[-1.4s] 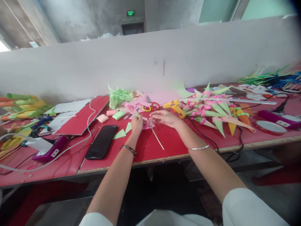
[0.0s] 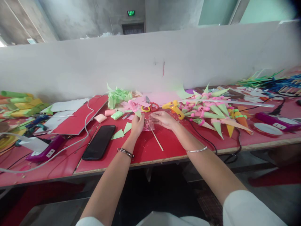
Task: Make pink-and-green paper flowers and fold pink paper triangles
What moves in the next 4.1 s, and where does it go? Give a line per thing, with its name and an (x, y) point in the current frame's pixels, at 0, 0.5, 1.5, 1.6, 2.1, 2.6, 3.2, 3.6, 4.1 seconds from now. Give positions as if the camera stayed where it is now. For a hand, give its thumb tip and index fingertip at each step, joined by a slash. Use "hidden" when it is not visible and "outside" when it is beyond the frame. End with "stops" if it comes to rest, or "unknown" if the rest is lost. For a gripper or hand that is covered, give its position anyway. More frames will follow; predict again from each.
green paper cone flower with pink top: (138, 112) (138, 112) (138, 112) (138, 112) (138, 112) (144, 113) (147, 114) (149, 115) (149, 116)
left hand: (144, 113)/(143, 118) (144, 114)/(143, 117) (144, 114)/(143, 118) (144, 114)/(144, 118) (145, 114)/(144, 118) (151, 116)/(153, 121) (154, 120)/(155, 127) stops
right hand: (150, 116)/(151, 116) (150, 117)/(151, 116) (152, 116)/(152, 114) (151, 116)/(151, 114) (151, 114)/(153, 116) (153, 111)/(154, 111) (150, 113)/(150, 112) (150, 113)/(150, 108) (149, 115)/(147, 108)

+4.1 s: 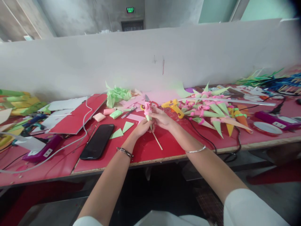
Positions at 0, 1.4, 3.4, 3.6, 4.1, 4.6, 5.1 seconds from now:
green paper cone flower with pink top: (148, 115) (131, 113) hidden (132, 111) stops
clear plastic packet of pink clay: hidden (143, 122) (142, 111) (142, 111) (144, 114) (143, 114) (140, 116)
left hand: (154, 121)/(155, 125) (136, 112)/(139, 117) unknown
right hand: (148, 114)/(146, 107) (147, 123)/(146, 124) (146, 117)/(144, 113) (146, 118)/(144, 115) (145, 121)/(145, 121) (148, 114)/(150, 118) (152, 109)/(152, 111)

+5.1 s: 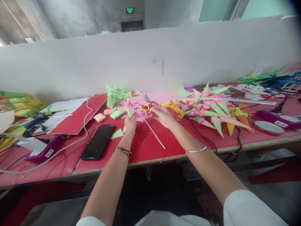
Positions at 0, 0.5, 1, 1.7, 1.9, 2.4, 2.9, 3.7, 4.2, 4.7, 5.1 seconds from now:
green paper cone flower with pink top: (130, 112) (133, 116) (129, 118) (133, 114) (134, 112) (133, 112) (137, 115) (135, 117) (137, 117) (141, 116) (145, 115)
left hand: (135, 112)/(134, 116) (137, 121)/(132, 120) (110, 134)/(101, 124) (137, 117)/(131, 113) (138, 119)/(134, 116) (139, 111)/(135, 105) (135, 111)/(139, 113) (136, 109)/(136, 114) (133, 110)/(142, 115) unknown
right hand: (152, 109)/(152, 111) (150, 111)/(150, 110) (149, 112)/(147, 112) (146, 115)/(147, 115) (146, 114)/(147, 118) (147, 116)/(146, 116) (148, 114)/(146, 115) (149, 115)/(147, 115) (149, 113)/(148, 116) (148, 113)/(148, 115) (150, 111)/(150, 111)

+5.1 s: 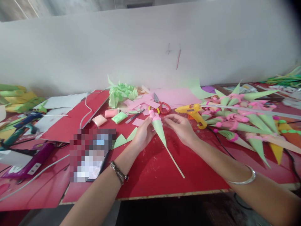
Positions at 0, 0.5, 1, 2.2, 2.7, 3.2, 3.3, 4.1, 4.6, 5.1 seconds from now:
green paper cone flower with pink top: (158, 126) (151, 129) (150, 128) (150, 127) (155, 123) (154, 126) (155, 126) (162, 126) (162, 126) (159, 121)
left hand: (152, 118)/(157, 117) (154, 116)/(156, 123) (150, 114)/(155, 125) (145, 113)/(151, 127) (150, 115)/(158, 120) (148, 118)/(160, 122) (150, 118)/(162, 121) (161, 123)/(165, 122) (161, 123)/(165, 121) (162, 122)/(161, 118)
right hand: (165, 120)/(165, 119) (162, 123)/(164, 122) (161, 125)/(162, 124) (161, 124)/(162, 125) (161, 125)/(161, 124) (162, 123)/(162, 122) (163, 122)/(162, 121) (162, 123)/(163, 120) (165, 122)/(165, 118) (169, 122)/(164, 123)

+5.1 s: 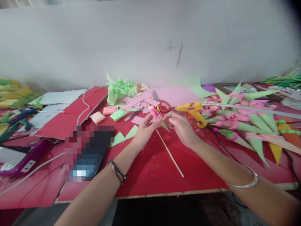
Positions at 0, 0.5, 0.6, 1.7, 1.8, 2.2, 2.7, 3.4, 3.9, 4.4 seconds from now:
green paper cone flower with pink top: (159, 119) (156, 116) (158, 117) (143, 119) (145, 120) (146, 120) (147, 121) hidden hidden hidden
clear plastic packet of pink clay: (156, 123) (156, 123) (156, 123) (156, 123) (156, 123) (157, 123) (155, 128) (160, 113) (155, 111) (153, 115)
left hand: (161, 120)/(161, 115) (161, 119)/(160, 114) (162, 120)/(161, 114) (144, 113)/(147, 117) (149, 117)/(148, 117) (152, 123)/(149, 117) (151, 127)/(148, 116) (146, 119)/(139, 109) (154, 117)/(157, 122) (151, 114)/(151, 127)
right hand: (169, 120)/(164, 121) (169, 120)/(167, 123) (168, 122)/(165, 123) (163, 124)/(160, 117) (163, 125)/(159, 117) (162, 125)/(157, 116) (158, 133)/(155, 131) (166, 118)/(164, 117) (164, 119)/(160, 115) (159, 127)/(157, 125)

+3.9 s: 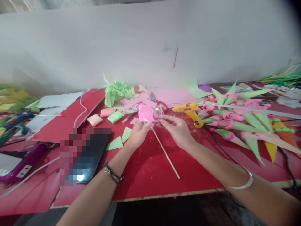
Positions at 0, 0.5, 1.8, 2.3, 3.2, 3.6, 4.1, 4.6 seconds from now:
green paper cone flower with pink top: hidden hidden (144, 127) (144, 123) (134, 112) (148, 117) stops
clear plastic packet of pink clay: (149, 114) (147, 117) (139, 114) (156, 127) stops
left hand: (150, 119)/(153, 123) (147, 116)/(148, 128) (138, 113)/(138, 123) (150, 124)/(147, 115) (134, 117)/(137, 118) (147, 122)/(140, 118) (153, 119)/(144, 114) (154, 120)/(149, 116)
right hand: (160, 121)/(156, 117) (155, 128)/(153, 127) (158, 127)/(159, 129) (160, 124)/(158, 122) (159, 123)/(158, 128) (157, 126)/(157, 127) (156, 127)/(153, 128) (162, 119)/(159, 117)

